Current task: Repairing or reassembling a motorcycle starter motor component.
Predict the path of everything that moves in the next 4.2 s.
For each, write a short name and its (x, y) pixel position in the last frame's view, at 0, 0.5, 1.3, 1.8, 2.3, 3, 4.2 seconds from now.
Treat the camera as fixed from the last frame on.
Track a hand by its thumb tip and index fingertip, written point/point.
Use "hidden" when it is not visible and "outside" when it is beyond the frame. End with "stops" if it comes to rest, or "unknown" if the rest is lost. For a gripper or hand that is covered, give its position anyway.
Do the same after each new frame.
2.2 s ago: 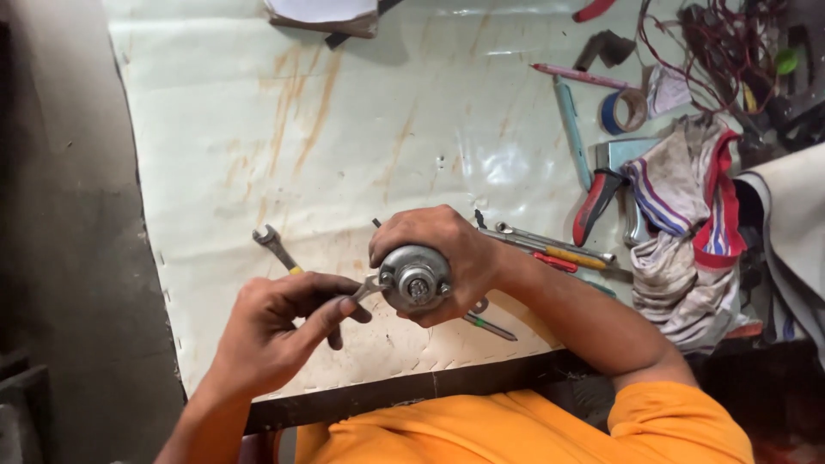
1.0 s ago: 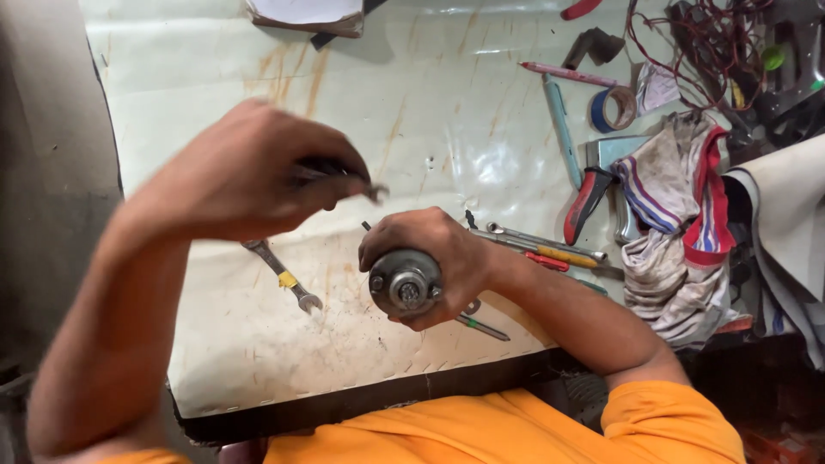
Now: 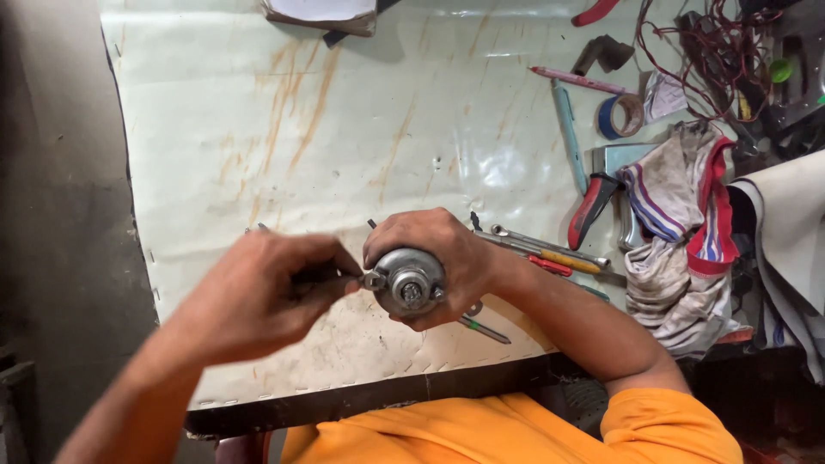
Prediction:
small silver open-end wrench: (351, 278) (365, 238) (415, 255) (378, 216) (355, 305) (352, 309) (462, 167)
left hand: (343, 292)/(352, 280) (375, 262)/(384, 251) (409, 247)/(429, 242) (359, 223)/(371, 209) (338, 318)/(344, 305) (339, 327)/(343, 318) (436, 157)/(437, 163)

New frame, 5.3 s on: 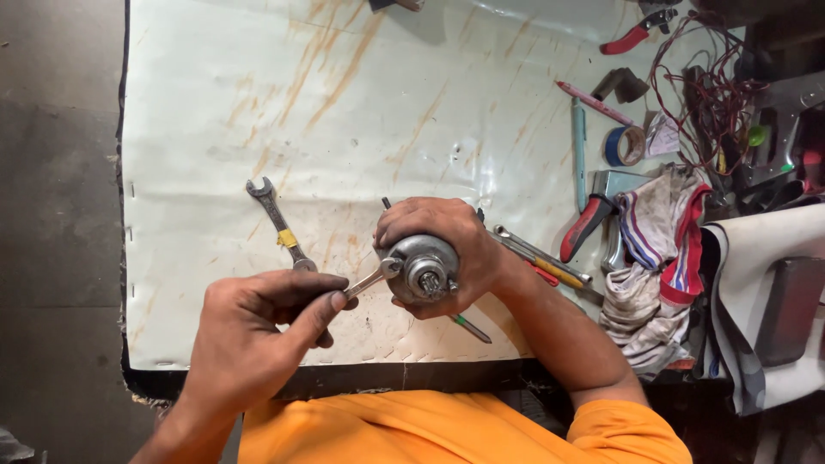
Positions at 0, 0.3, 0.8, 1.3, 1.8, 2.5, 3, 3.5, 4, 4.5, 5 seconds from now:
small silver open-end wrench: (357, 287) (357, 259) (497, 156) (355, 277) (354, 280) (356, 273) (362, 290) (353, 274) (363, 294) (363, 298) (353, 281)
left hand: (338, 300)/(343, 284) (329, 257)/(347, 244) (476, 130)/(503, 132) (334, 293)/(342, 273) (331, 292)/(345, 279) (331, 287)/(340, 275) (346, 307)/(354, 297) (329, 278)/(339, 268) (346, 311)/(351, 300) (348, 315)/(353, 304) (328, 293)/(342, 278)

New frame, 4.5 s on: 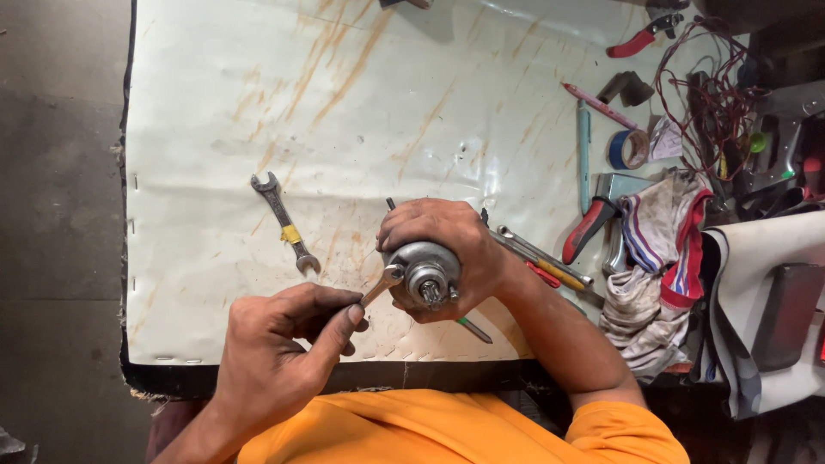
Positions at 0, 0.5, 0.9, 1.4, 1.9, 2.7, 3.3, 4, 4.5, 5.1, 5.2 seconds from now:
grey metal starter motor: (424, 276) (424, 274) (418, 277) (422, 241) (383, 279) (381, 276) (380, 277) (386, 268) (389, 288) (387, 302) (385, 302)
small silver open-end wrench: (369, 296) (359, 279) (379, 246) (323, 176) (293, 289) (301, 323) (331, 318) (350, 248) (276, 305) (335, 322) (328, 325)
left hand: (354, 313)/(358, 302) (334, 290)/(348, 275) (346, 195)/(360, 232) (303, 177)/(310, 164) (274, 306)/(281, 287) (284, 336)/(289, 323) (324, 334)/(324, 333) (345, 242)/(353, 228) (266, 319)/(267, 299) (326, 340)/(328, 328) (319, 343)/(320, 333)
right hand: (402, 301)/(387, 247) (402, 300)/(388, 247) (402, 303)/(389, 249) (385, 290)/(397, 209) (368, 311)/(365, 242) (364, 304)/(355, 243) (362, 304)/(352, 243) (369, 299)/(360, 239) (371, 320)/(370, 260) (352, 320)/(379, 279) (352, 320)/(376, 279)

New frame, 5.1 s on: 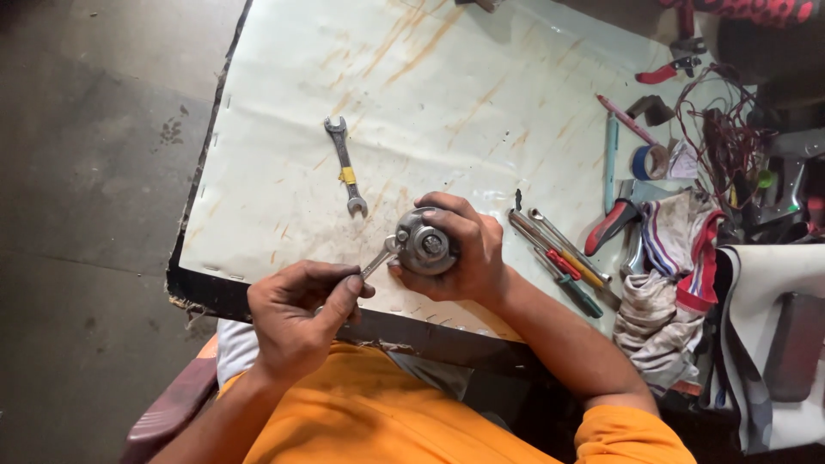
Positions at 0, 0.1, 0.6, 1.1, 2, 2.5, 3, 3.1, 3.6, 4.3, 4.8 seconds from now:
small silver open-end wrench: (367, 269) (362, 269) (381, 270) (357, 225) (355, 250) (359, 238) (405, 183) (414, 159) (358, 246) (369, 220) (435, 132)
left hand: (357, 283)/(359, 275) (351, 284)/(352, 277) (375, 288)/(370, 288) (339, 231)/(344, 223) (343, 259)/(344, 253) (343, 249)/(348, 241) (403, 183)/(419, 169) (394, 160)/(404, 143) (343, 253)/(344, 248) (357, 214)/(362, 189) (424, 109)/(428, 91)
right hand: (388, 263)/(428, 211) (387, 262)/(426, 210) (389, 265)/(423, 214) (387, 264)/(423, 209) (382, 264)/(416, 208) stops

